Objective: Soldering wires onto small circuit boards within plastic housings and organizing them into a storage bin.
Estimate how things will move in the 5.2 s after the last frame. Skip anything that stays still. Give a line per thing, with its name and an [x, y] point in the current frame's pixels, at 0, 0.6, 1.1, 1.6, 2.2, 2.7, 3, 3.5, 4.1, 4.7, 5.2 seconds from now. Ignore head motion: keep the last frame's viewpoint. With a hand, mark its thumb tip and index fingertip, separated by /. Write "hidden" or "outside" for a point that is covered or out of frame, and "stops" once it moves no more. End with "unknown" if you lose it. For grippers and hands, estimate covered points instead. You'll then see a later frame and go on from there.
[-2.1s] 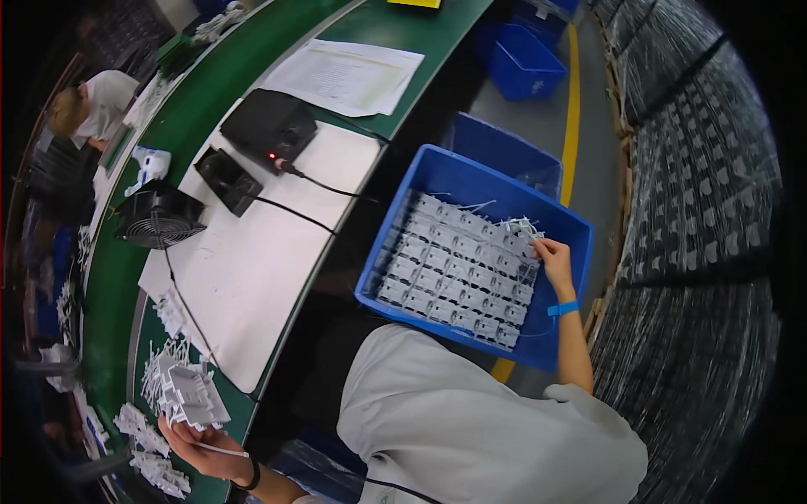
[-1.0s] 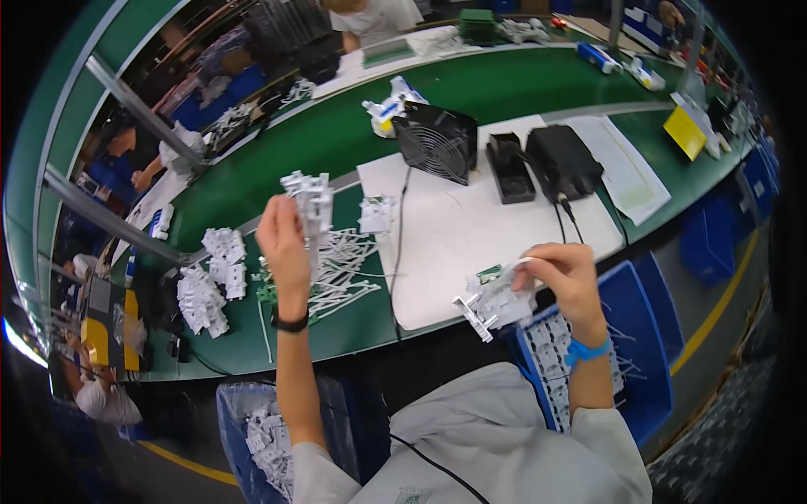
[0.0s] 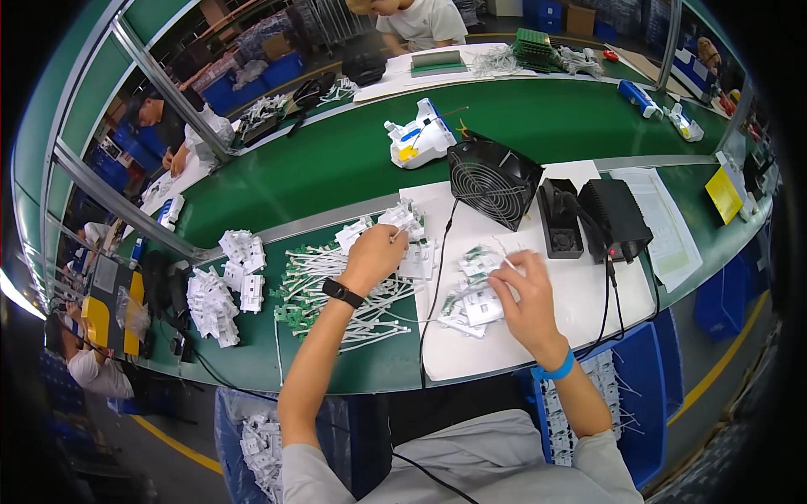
white plastic housing with wire: [473, 309] [514, 313] [577, 382] [553, 397] [613, 442] [598, 481] [587, 476] [616, 450] [612, 455] [615, 451] [616, 448]
left hand: [404, 235]/[398, 249] [406, 232]/[393, 235] [367, 254]/[369, 242] [526, 432]/[531, 357] [522, 461]/[533, 442] [504, 436]/[512, 426] [508, 433]/[514, 425] [509, 429]/[512, 424] [507, 419]/[511, 419] [510, 414]/[511, 415] unknown
right hand: [490, 287]/[493, 284] [542, 308]/[545, 306] [633, 333]/[612, 344] [608, 355]/[585, 366] [646, 410]/[635, 415] [606, 459]/[600, 470] [597, 457]/[593, 464] [622, 449]/[627, 448] [603, 450]/[606, 460] [605, 451]/[609, 447] [617, 449]/[619, 446]

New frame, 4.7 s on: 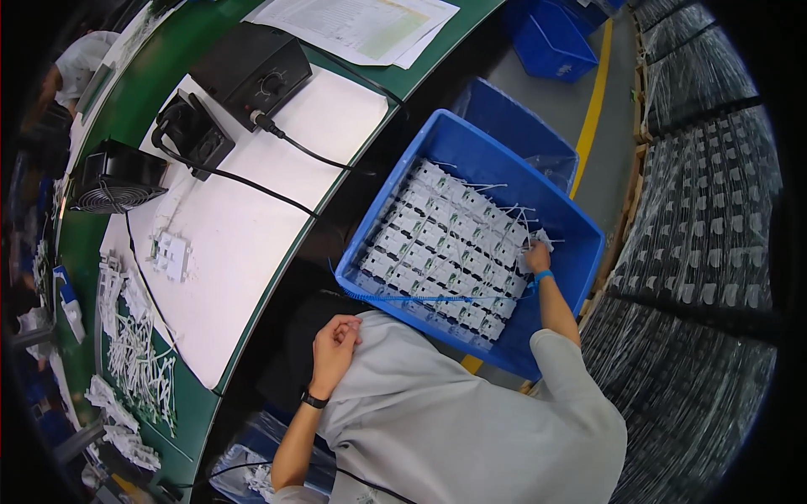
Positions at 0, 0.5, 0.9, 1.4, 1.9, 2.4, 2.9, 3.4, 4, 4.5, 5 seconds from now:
white plastic housing with wire: [538, 242] [531, 245] [540, 243] [539, 243] [536, 246] [533, 242] [536, 241] [532, 243] [527, 248] [489, 274] hidden
right hand: [527, 249]/[528, 242] [534, 245]/[533, 240] [527, 268]/[534, 263] [524, 262]/[524, 255] [524, 269]/[528, 257] [523, 243]/[540, 243] [529, 245]/[547, 241] [539, 251]/[540, 234] [528, 248]/[537, 241] [376, 329]/[357, 319] [300, 280]/[289, 268]

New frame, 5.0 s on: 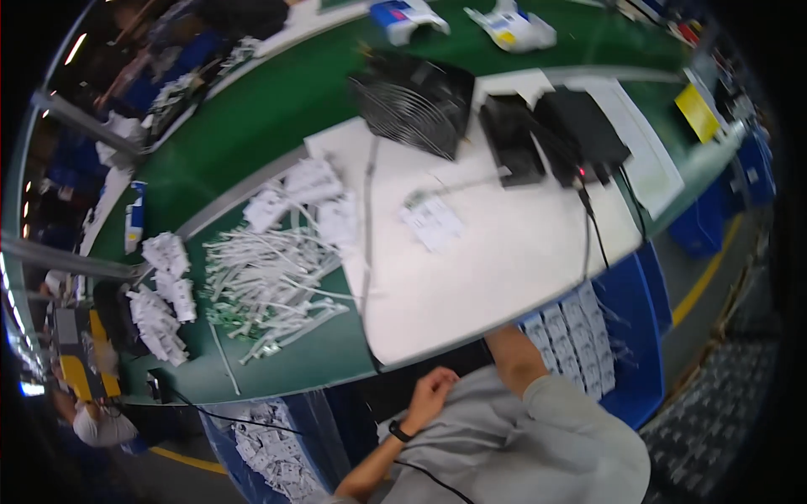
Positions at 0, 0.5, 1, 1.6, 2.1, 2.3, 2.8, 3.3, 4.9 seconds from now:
large white divider sheet: hidden hidden hidden hidden [468, 341] [468, 335] [432, 351] [427, 356] [420, 393]
left hand: [449, 378]/[455, 378] [447, 367]/[455, 371] [448, 365]/[456, 366] [450, 358]/[456, 358] [397, 337]/[402, 329] [405, 333]/[413, 323] [376, 333]/[380, 322] [363, 342]/[369, 331] [335, 415]/[326, 414]
right hand: [449, 303]/[441, 286] [489, 358]/[479, 342] [485, 356]/[475, 339] [431, 293]/[428, 273] [494, 363]/[487, 355] [480, 371]/[474, 365] [437, 376]/[438, 343] [461, 374]/[432, 368] [586, 378]/[574, 362]

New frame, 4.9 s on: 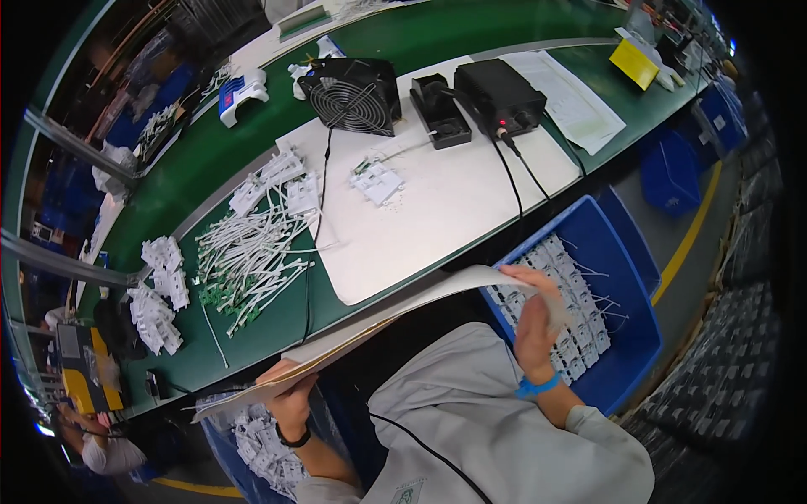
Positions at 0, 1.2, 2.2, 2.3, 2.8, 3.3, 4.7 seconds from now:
large white divider sheet: [378, 321] [470, 136] [697, 324] [686, 322] [664, 303] [593, 315] [548, 311]
left hand: [311, 367]/[302, 365] [236, 324]/[217, 292] [619, 324]/[622, 303] [609, 316]/[607, 267] [545, 345]/[529, 349] [524, 347]/[511, 352] [516, 339]/[503, 348]
right hand: [538, 287]/[523, 275] [649, 252]/[653, 236] [717, 324]/[725, 320] [714, 330]/[720, 328] [718, 333]/[719, 333] [652, 296]/[658, 296] [550, 292]/[571, 284]

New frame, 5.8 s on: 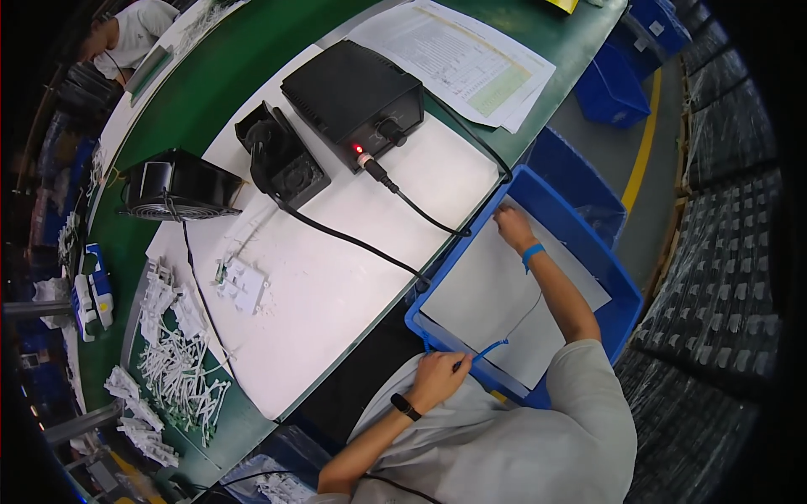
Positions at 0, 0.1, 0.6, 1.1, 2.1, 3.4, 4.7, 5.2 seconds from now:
large white divider sheet: [508, 300] [509, 298] [511, 297] [511, 296] [511, 293] [547, 286] [509, 290] [502, 290]
left hand: [471, 356]/[460, 368] [470, 355]/[460, 367] [470, 355]/[461, 366] [471, 356]/[463, 365] [468, 356]/[457, 369] [487, 346]/[480, 342] [484, 342]/[472, 334] [486, 343]/[474, 333]
right hand: [499, 219]/[495, 215] [498, 220]/[493, 216] [507, 208]/[503, 200] [504, 226]/[520, 205] [532, 257]/[558, 241] [610, 278]/[614, 269] [548, 264]/[558, 251] [523, 261]/[546, 247]

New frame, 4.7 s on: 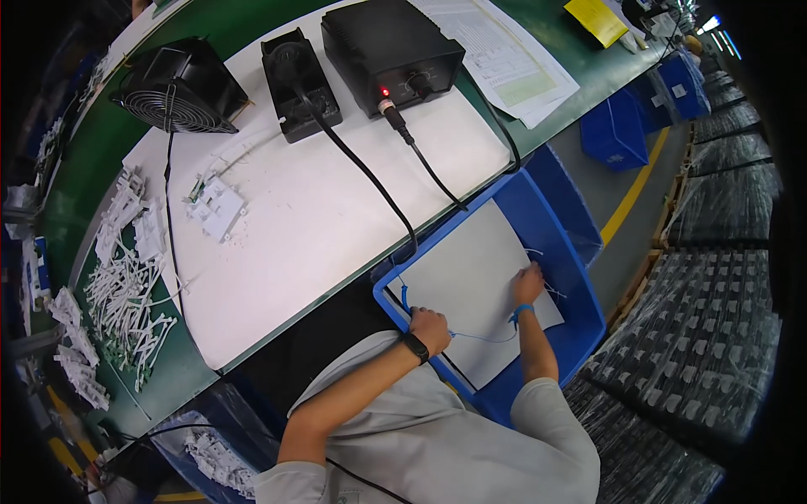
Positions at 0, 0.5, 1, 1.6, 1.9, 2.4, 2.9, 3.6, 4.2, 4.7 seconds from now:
left hand: [443, 333]/[433, 324] [446, 334]/[435, 322] [444, 337]/[433, 322] [444, 334]/[435, 322] [443, 333]/[435, 320] [432, 338]/[422, 330] [445, 331]/[438, 321] [448, 332]/[441, 322] [451, 332]/[446, 323] [451, 326]/[446, 308]
right hand: [518, 272]/[530, 263] [495, 264]/[520, 256] [507, 261]/[524, 258] [471, 270]/[497, 260] [444, 304]/[459, 276] [460, 307]/[474, 285] [489, 356]/[489, 374] [498, 369]/[505, 389] [491, 374]/[503, 371] [421, 324]/[420, 302]

